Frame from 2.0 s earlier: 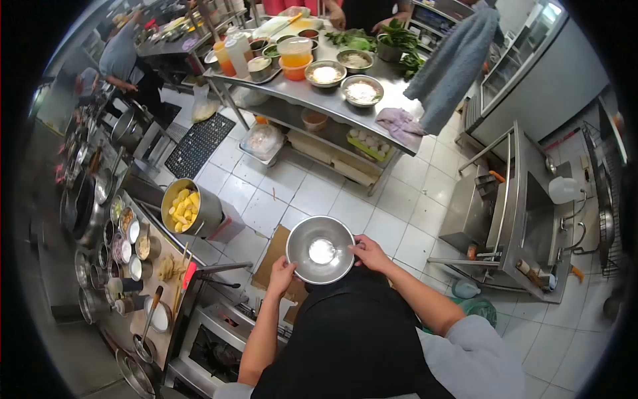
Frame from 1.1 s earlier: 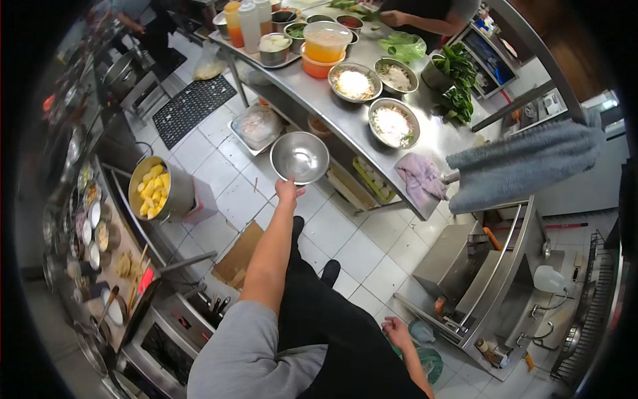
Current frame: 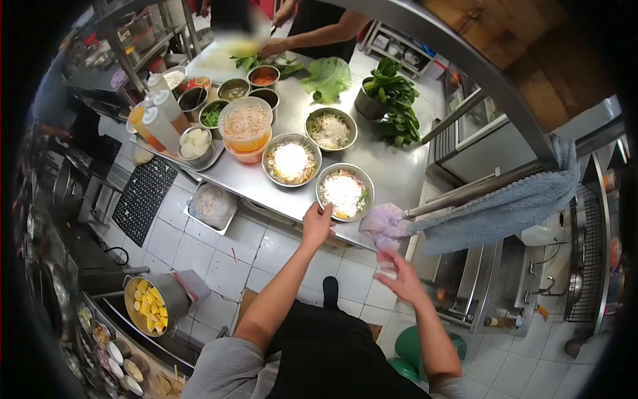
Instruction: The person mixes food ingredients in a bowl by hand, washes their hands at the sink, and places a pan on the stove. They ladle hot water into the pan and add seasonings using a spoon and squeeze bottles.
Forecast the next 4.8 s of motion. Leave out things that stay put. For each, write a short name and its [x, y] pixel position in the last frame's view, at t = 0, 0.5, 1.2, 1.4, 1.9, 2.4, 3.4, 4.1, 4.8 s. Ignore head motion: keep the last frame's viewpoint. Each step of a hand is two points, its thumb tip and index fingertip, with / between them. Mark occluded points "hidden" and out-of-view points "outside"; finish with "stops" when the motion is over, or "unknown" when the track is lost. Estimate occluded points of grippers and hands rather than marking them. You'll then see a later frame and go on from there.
steel bowl of chopped ingredients, egg and flour: [345, 193] [336, 249] [266, 360] [259, 377] [261, 381] [342, 351] [436, 310] [396, 318] [390, 313]
left hand: [329, 206]/[328, 212] [313, 265]/[319, 263] [259, 372]/[263, 367] [252, 388]/[255, 382] [257, 398]/[257, 389] [325, 370]/[329, 362] [423, 325]/[425, 319] [382, 335]/[383, 331] [373, 328]/[375, 322]
right hand: [377, 276]/[382, 253] [339, 267]/[320, 250] [271, 360]/[246, 362] [266, 379]/[245, 385] [252, 377]/[244, 373] [340, 350]/[332, 345] [437, 314]/[437, 302] [391, 320]/[390, 308] [388, 324]/[386, 303]

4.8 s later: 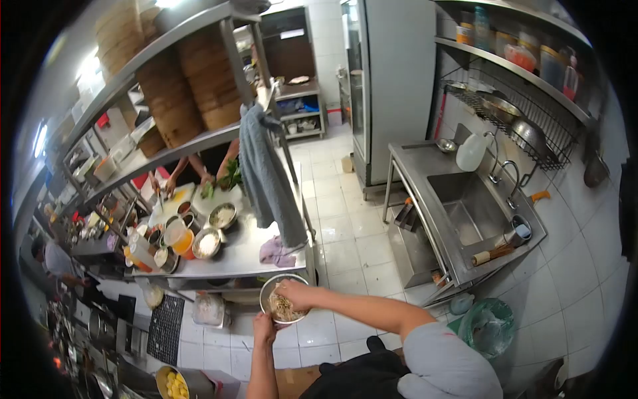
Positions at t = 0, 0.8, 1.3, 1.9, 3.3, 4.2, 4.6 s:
steel bowl of chopped ingredients, egg and flour: [286, 298] [272, 303] [262, 311] [255, 316] [240, 315] [226, 318] [225, 315]
left hand: [272, 312]/[277, 309] [255, 317]/[260, 315] [248, 325]/[253, 322] [238, 329]/[243, 326] [227, 331]/[232, 329] [215, 331]/[219, 329] [218, 333]/[221, 329]
right hand: [291, 308]/[276, 291] [271, 314]/[254, 302] [260, 320]/[246, 307] [257, 327]/[238, 315] [237, 326]/[225, 311] [227, 324]/[213, 315] [230, 324]/[218, 305]

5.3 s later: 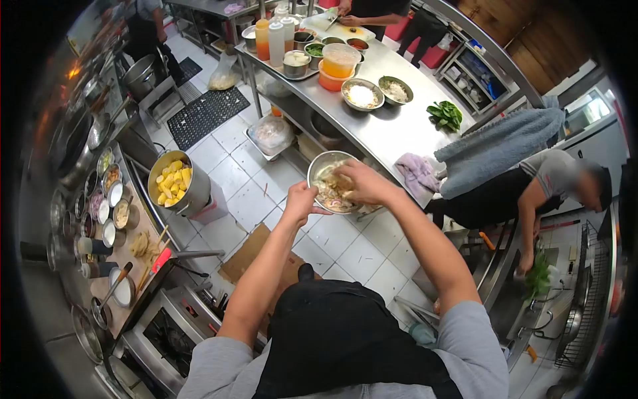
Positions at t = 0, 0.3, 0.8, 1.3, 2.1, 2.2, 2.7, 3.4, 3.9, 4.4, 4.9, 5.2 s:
steel bowl of chopped ingredients, egg and flour: [337, 183] [348, 178] [382, 144] [393, 128] stops
steel bowl of chopped ingredients, egg and flour: [362, 95] [362, 95] [362, 95] [362, 95] [320, 125] [308, 134] [270, 147] [260, 144] [250, 144] [258, 143] stops
left hand: [318, 190]/[324, 188] [329, 184]/[335, 181] [369, 143]/[373, 143] [377, 121]/[376, 130] [304, 124]/[309, 127] [290, 135]/[295, 137] [246, 152]/[252, 152] [235, 152]/[241, 152] stops
right hand: [345, 194]/[335, 167] [349, 183]/[342, 161] [382, 151]/[381, 135] [405, 124]/[403, 114] [323, 134]/[311, 109] [308, 139]/[296, 117] [267, 145]/[254, 133] [253, 146]/[241, 132] [248, 147]/[233, 132] [250, 149]/[246, 127] [258, 156]/[242, 140] [252, 145]/[240, 123]

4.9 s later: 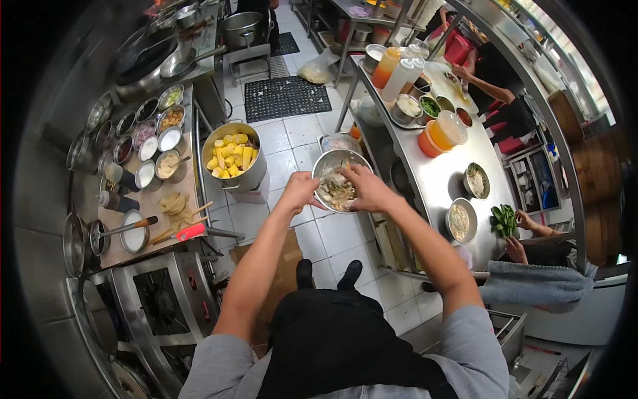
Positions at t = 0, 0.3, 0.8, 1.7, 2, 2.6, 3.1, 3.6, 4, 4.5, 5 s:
steel bowl of chopped ingredients, egg and flour: [342, 181] [346, 177] [354, 179] [356, 184] [365, 186] [405, 230] [459, 311] [458, 364] [465, 374] [463, 367] [467, 357]
left hand: [321, 183]/[326, 185] [325, 184]/[329, 186] [333, 182]/[337, 183] [335, 185]/[339, 187] [347, 186]/[349, 188] [391, 222]/[394, 225] [452, 303]/[452, 306] [458, 359]/[456, 360] [464, 366]/[462, 367] [464, 360]/[462, 362] [465, 351]/[462, 352]
right hand: [345, 197]/[337, 174] [345, 184]/[344, 157] [341, 190]/[349, 159] [353, 192]/[355, 164] [365, 194]/[361, 170] [405, 240]/[405, 214] [454, 320]/[468, 304] [454, 360]/[466, 353] [462, 375]/[477, 366] [463, 364]/[470, 358] [463, 363]/[476, 351]

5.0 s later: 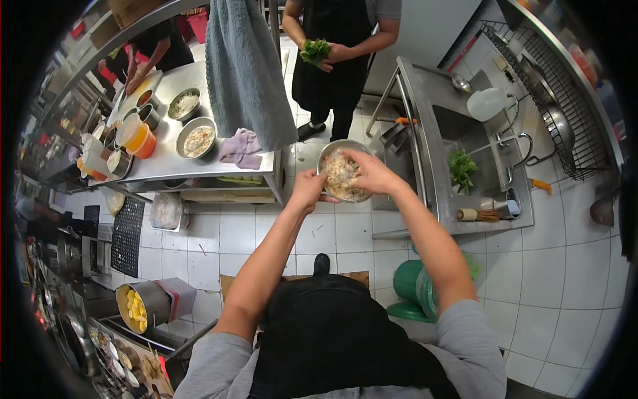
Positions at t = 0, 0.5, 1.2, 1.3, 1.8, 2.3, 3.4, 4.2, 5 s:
steel bowl of chopped ingredients, egg and flour: [347, 171] [341, 171] [331, 168] [332, 167] [322, 167] [301, 167] [249, 187] [158, 160] [160, 150]
steel bowl of chopped greens and flour: [184, 104] [184, 104] [184, 104] [184, 104] [184, 104] [184, 104] [184, 104] [186, 105] [196, 99]
left hand: [327, 174]/[333, 177] [320, 179]/[325, 179] [315, 177]/[320, 177] [312, 176]/[317, 176] [298, 175]/[302, 176] [284, 179]/[291, 178] [235, 202]/[241, 199] [150, 176]/[150, 177] [145, 129]/[151, 135]
right hand: [350, 180]/[341, 155] [339, 179]/[334, 153] [333, 167]/[327, 149] [329, 166]/[322, 150] [320, 185]/[309, 165] [310, 178]/[302, 151] [249, 181]/[234, 169] [182, 103]/[184, 103] [198, 94]/[203, 97]

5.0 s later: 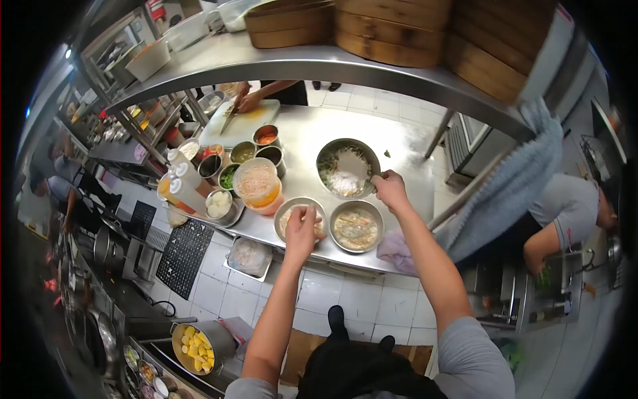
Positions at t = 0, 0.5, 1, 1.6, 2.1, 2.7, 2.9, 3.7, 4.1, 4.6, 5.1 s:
steel bowl of chopped greens and flour: [348, 169] [434, 310] [481, 328] [481, 321] [471, 318] [471, 311] [472, 309] [463, 297] [462, 301] [449, 294] [441, 297]
left hand: [312, 210]/[315, 216] [414, 314]/[417, 315] [471, 330]/[471, 332] [472, 325]/[472, 326] [461, 319]/[462, 321] [460, 312]/[462, 312] [458, 311]/[460, 311] [452, 302]/[455, 301] [446, 300]/[447, 302] [436, 297]/[437, 298] [428, 298]/[430, 298]
right hand: [374, 179]/[378, 184] [440, 325]/[444, 303] [481, 335]/[485, 315] [477, 327]/[482, 309] [477, 325]/[478, 306] [471, 315]/[470, 297] [469, 317]/[471, 297] [458, 306]/[467, 279] [461, 296]/[457, 285] [452, 299]/[451, 282] [443, 309]/[439, 289]

